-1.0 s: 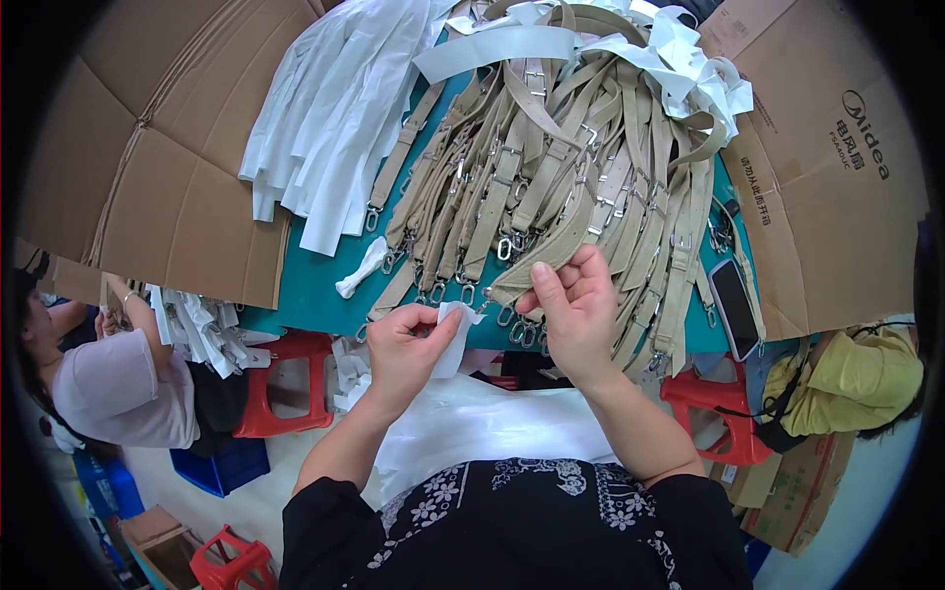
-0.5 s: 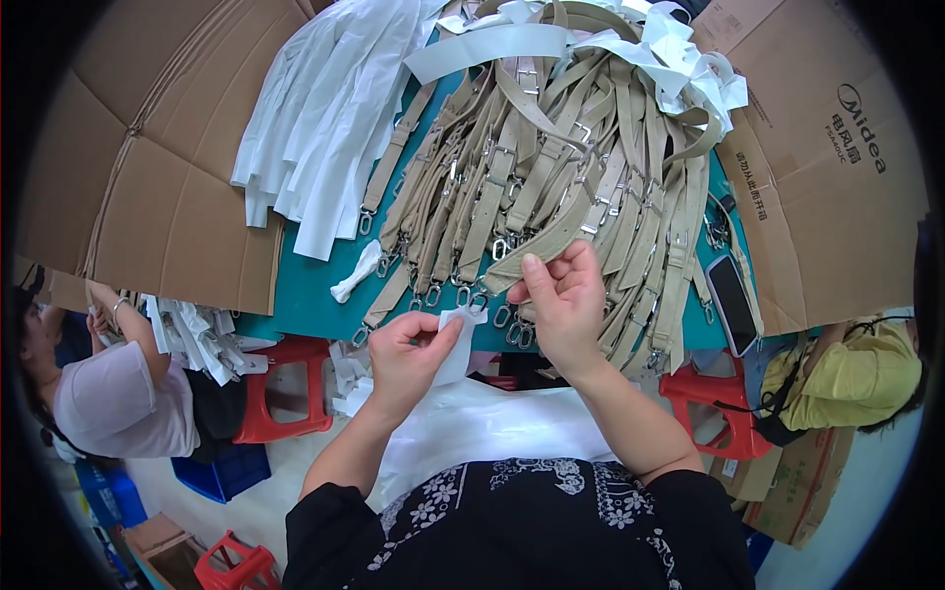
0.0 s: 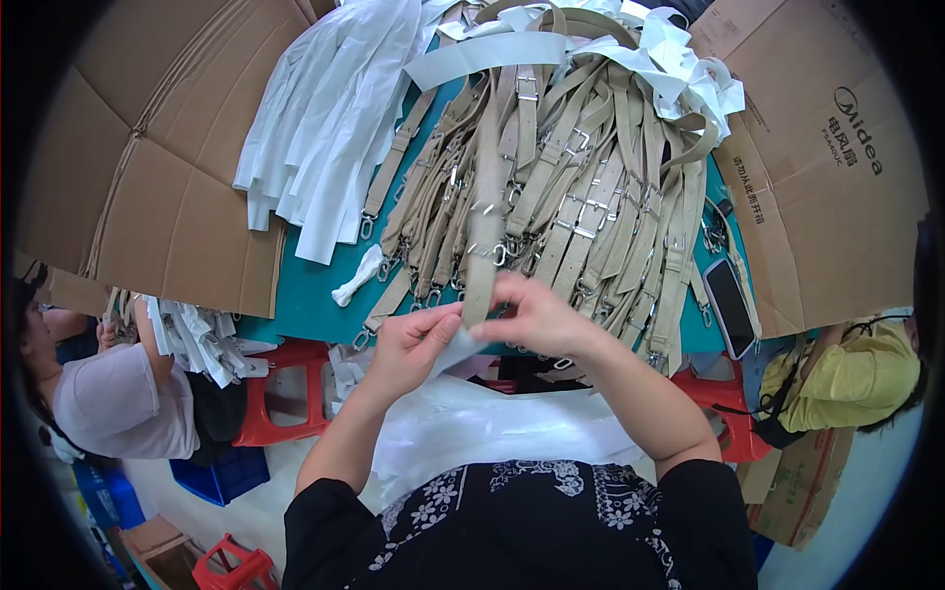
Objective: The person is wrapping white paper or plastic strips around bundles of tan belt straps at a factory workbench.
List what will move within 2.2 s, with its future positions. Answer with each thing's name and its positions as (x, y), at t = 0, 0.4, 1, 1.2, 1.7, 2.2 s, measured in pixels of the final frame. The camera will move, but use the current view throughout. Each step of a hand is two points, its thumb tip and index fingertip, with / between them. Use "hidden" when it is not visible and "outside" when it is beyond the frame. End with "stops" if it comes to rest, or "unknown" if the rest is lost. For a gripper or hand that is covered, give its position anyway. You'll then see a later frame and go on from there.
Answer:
tan strap with metal buckle: (484, 221) (449, 221) (466, 223) (453, 245) (440, 225) (469, 248)
white wrapping sleeve: (455, 350) (432, 359) (424, 354) (407, 360) (404, 369) (408, 377)
left hand: (454, 317)/(465, 310) (419, 336)/(425, 300) (419, 343)/(420, 331) (406, 344)/(399, 329) (411, 371)/(413, 355) (408, 367)/(399, 342)
right hand: (476, 331)/(476, 311) (448, 292)/(448, 301) (440, 320)/(449, 324) (413, 341)/(419, 344) (424, 243)/(423, 239) (430, 306)/(422, 296)

